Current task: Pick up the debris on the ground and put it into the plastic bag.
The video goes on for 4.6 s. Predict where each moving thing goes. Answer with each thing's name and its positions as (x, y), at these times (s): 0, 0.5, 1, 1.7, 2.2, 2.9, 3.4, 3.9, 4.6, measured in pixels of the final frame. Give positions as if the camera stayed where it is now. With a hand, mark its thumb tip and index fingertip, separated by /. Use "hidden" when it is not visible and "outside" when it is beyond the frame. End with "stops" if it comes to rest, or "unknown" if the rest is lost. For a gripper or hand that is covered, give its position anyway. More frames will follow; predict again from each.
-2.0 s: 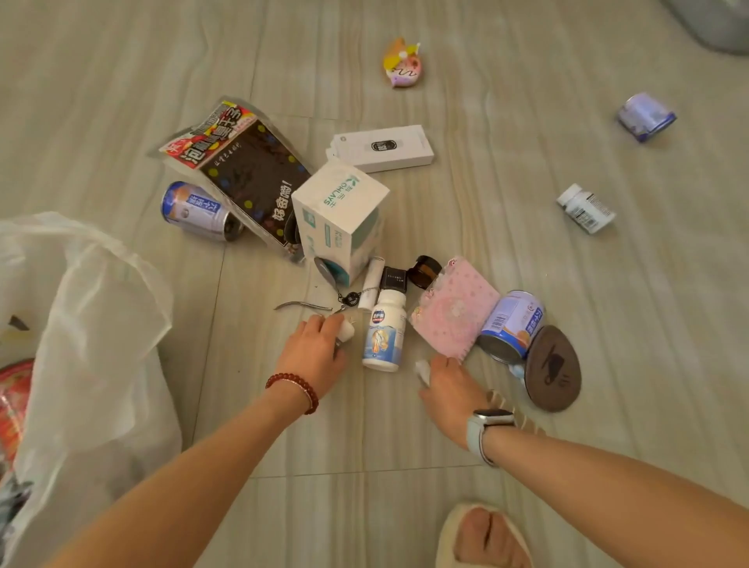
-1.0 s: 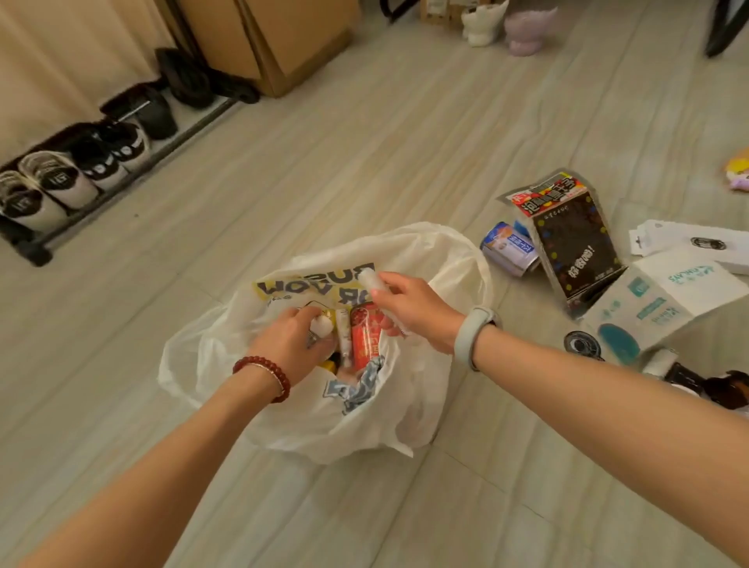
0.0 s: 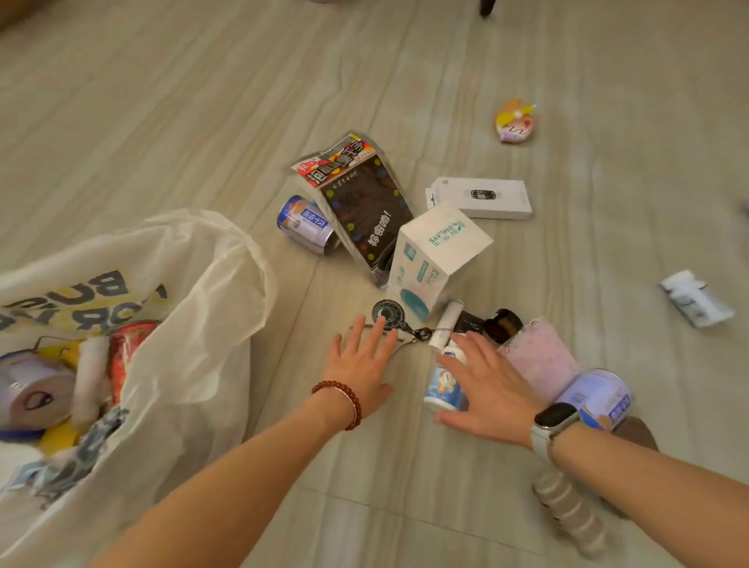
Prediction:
metal nippers: (399, 344) (374, 361) (63, 332) outside hidden hidden hidden hidden hidden
white bottle with pale blue label: (448, 377) (436, 373) (155, 320) hidden hidden hidden hidden hidden hidden
pink spiral notebook: (540, 357) (540, 357) (540, 357) (540, 357) (540, 357) (535, 378) (467, 402) (264, 289) (66, 427)
brown coaster with coffee cup print: (634, 439) (634, 439) hidden hidden hidden (619, 483) (663, 516) (414, 348) (101, 329)
small colorful blue trinket: hidden hidden hidden hidden hidden hidden (596, 474) (364, 309) hidden
left hand: (391, 379)/(394, 325) (362, 404)/(359, 365) (87, 348)/(52, 312) (162, 331)/(176, 305) (464, 402)/(464, 372) (513, 400)/(483, 354) (445, 384)/(445, 356) (219, 275)/(223, 238) outside/(3, 398)
right hand: (429, 412)/(434, 350) (411, 401)/(415, 356) (104, 358)/(133, 294) (249, 347)/(236, 322) (591, 437)/(595, 424) (578, 470)/(613, 436) (592, 481)/(600, 472) (372, 305)/(382, 288) (32, 298)/(104, 249)

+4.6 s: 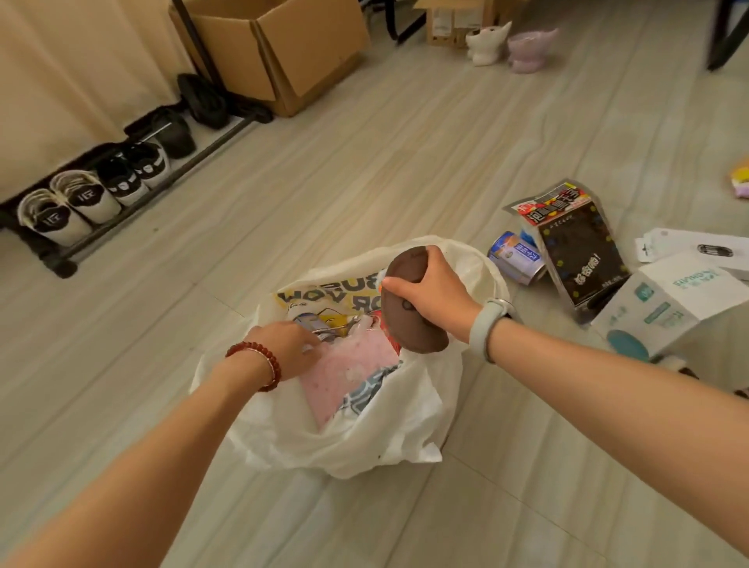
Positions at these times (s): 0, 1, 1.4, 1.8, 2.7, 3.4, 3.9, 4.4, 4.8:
white plastic bag: (357, 363) (363, 366) (364, 384) (377, 394) (398, 364) stops
pink spiral notebook: (349, 369) (386, 372) stops
brown coaster with coffee cup print: (412, 302) (386, 386) (351, 396) (361, 403) stops
round metal keychain: (579, 363) (579, 363) (579, 363) (579, 363) (571, 362) (591, 385) (573, 398) (573, 398) (548, 447)
beige hair claw clip: outside outside outside outside outside (701, 470) (661, 480) (653, 457) (685, 462)
white cylindrical tube: (662, 374) (662, 374) (662, 374) (662, 374) (662, 374) (587, 459) hidden hidden hidden
small black square case: (688, 385) (688, 385) (688, 385) (688, 385) (688, 385) (688, 385) (688, 385) (688, 385) (588, 396)
left hand: (320, 342)/(320, 338) (363, 454)/(353, 458) (373, 482)/(364, 432) (391, 523)/(395, 512) (655, 401)/(626, 373) (590, 365)/(590, 368) (490, 540)/(546, 462) (574, 433)/(599, 382) (572, 418)/(597, 405)
right hand: (379, 274)/(408, 251) (403, 375)/(400, 334) (389, 378)/(376, 375) (463, 466)/(458, 457) outside (684, 465)/(706, 429) (653, 488)/(659, 439) (645, 463)/(666, 426) (679, 467)/(694, 434)

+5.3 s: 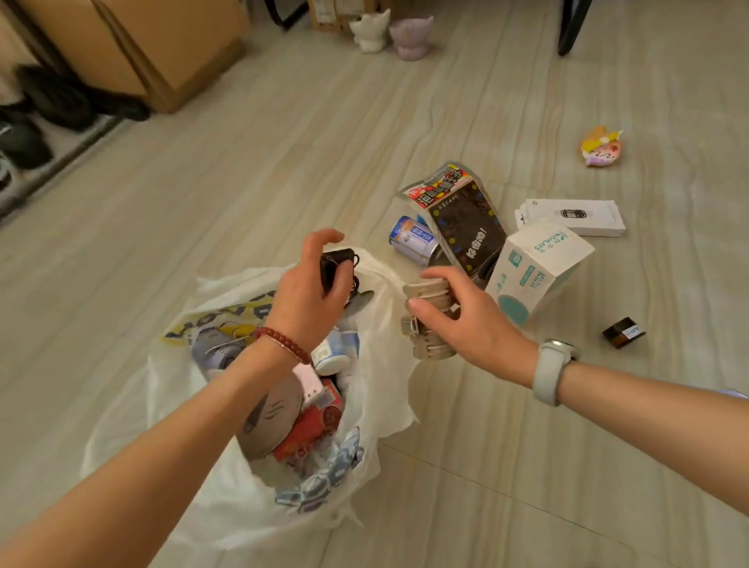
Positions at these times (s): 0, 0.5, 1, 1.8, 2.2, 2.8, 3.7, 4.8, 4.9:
white plastic bag: (263, 404) (263, 404) (263, 404) (263, 404) (263, 404) (263, 404) (299, 376) stops
round metal keychain: (355, 297) hidden hidden hidden hidden hidden (250, 404) stops
beige hair claw clip: (431, 317) hidden hidden (269, 331) stops
small dark brown jar: (623, 333) (623, 333) (623, 333) (548, 354) (289, 340) (265, 379) (295, 344) stops
blue and lavender drink can: (715, 421) (715, 421) (715, 421) (608, 395) (371, 354) (331, 426) hidden (387, 386) (387, 386)
left hand: (345, 259)/(341, 237) (297, 313)/(293, 290) (563, 341)/(573, 317) (569, 353)/(572, 334) (297, 344)/(292, 314) (265, 400)/(255, 377) (261, 450)/(256, 466) (461, 265)/(455, 237) (486, 274)/(479, 232)
right hand: (406, 300)/(413, 273) (381, 299)/(367, 278) (653, 366)/(668, 344) (585, 388)/(582, 366) (349, 371)/(348, 316) (309, 466)/(310, 400) (383, 369)/(400, 375) (529, 268)/(536, 232) (533, 272)/(539, 237)

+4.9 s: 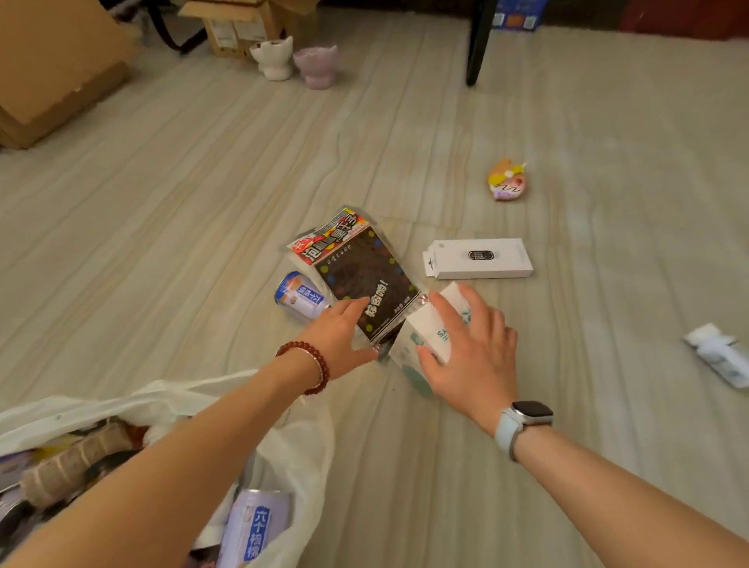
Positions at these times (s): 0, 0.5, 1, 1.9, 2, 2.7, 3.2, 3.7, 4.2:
white plastic bag: (176, 474) (176, 474) (176, 474) (203, 494) (189, 497) (178, 494) (194, 482) stops
white and teal box: (431, 337) (451, 349) (405, 327) outside outside outside outside outside outside
black round coaster: hidden (395, 309) (185, 363) outside stops
left hand: (378, 348)/(370, 294) (377, 305)/(374, 300) (102, 347)/(104, 328) outside outside outside outside outside outside
right hand: (424, 349)/(432, 301) (444, 363)/(458, 307) (389, 338)/(400, 274) outside/(51, 479) outside/(69, 543) outside/(27, 566) outside outside (150, 508)/(136, 473)

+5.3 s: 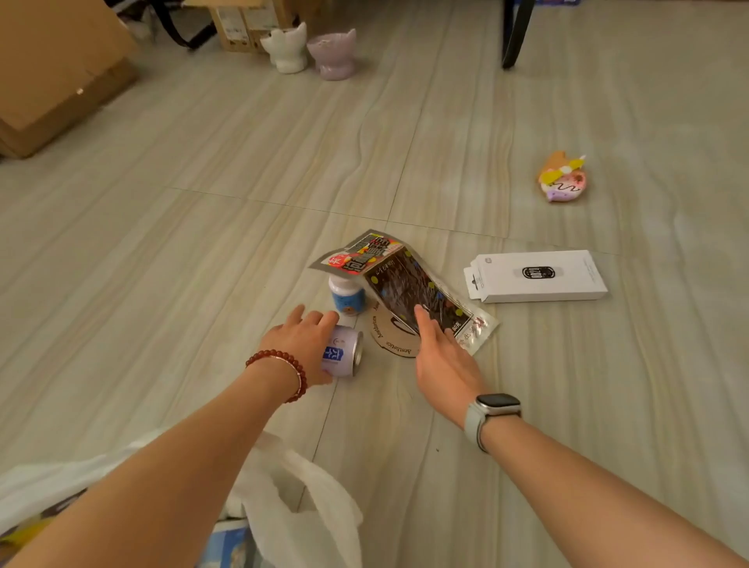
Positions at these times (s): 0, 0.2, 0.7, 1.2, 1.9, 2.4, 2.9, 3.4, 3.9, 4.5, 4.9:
white plastic bag: (222, 509) (222, 509) (222, 509) (222, 509) (222, 509) (222, 509) (222, 509) (222, 509) (222, 509) (231, 546) (242, 534)
blue and lavender drink can: (334, 351) (317, 349) outside outside outside stops
dark snack packet: (407, 287) (410, 273) (135, 289) (15, 400) outside outside outside outside outside outside outside
left hand: (334, 372)/(334, 317) (332, 371)/(312, 322) outside outside outside outside outside outside outside outside outside
right hand: (428, 351)/(417, 300) (452, 349)/(429, 285) (301, 368)/(206, 287) (198, 470)/(132, 380) (212, 515)/(86, 556) outside outside unknown

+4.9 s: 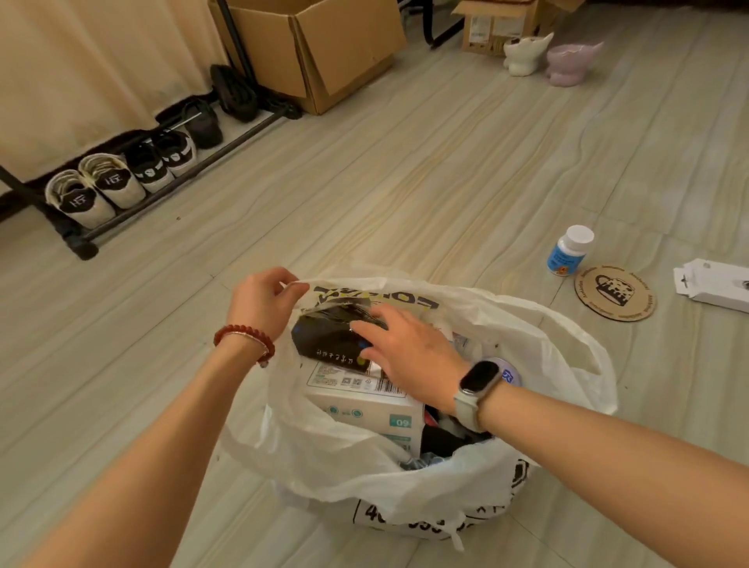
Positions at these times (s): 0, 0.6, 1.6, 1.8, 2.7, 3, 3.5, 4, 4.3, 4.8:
white plastic bag: (410, 410) (374, 403) (374, 403) (374, 403) (374, 403) (374, 403) (374, 403) (366, 411) (380, 390) (377, 370)
dark snack packet: (337, 336) (379, 340) hidden hidden (363, 331) (395, 341) stops
small blue-labelled pill bottle: (570, 251) (570, 251) (586, 254) (592, 244) (458, 358) (497, 318) stops
tan coaster with beer mug print: (614, 293) (614, 293) (619, 288) (621, 285) (515, 304) (496, 291) (487, 396) (489, 387) stops
left hand: (306, 278)/(300, 284) (348, 290)/(332, 280) (584, 253)/(583, 228) (586, 242)/(585, 218) (434, 338)/(416, 312) (396, 327)/(384, 309) (441, 378)/(427, 365) (393, 306)/(374, 295) (356, 259)/(353, 264) (301, 252)/(301, 257)
right hand: (362, 346)/(354, 316) (449, 335)/(428, 313) (612, 306)/(650, 309) (619, 307)/(643, 309) (542, 305)/(525, 293) (525, 296)/(517, 288) (515, 380)/(512, 377) (544, 325)/(533, 330) (588, 252)/(567, 260) (584, 215)/(560, 218)

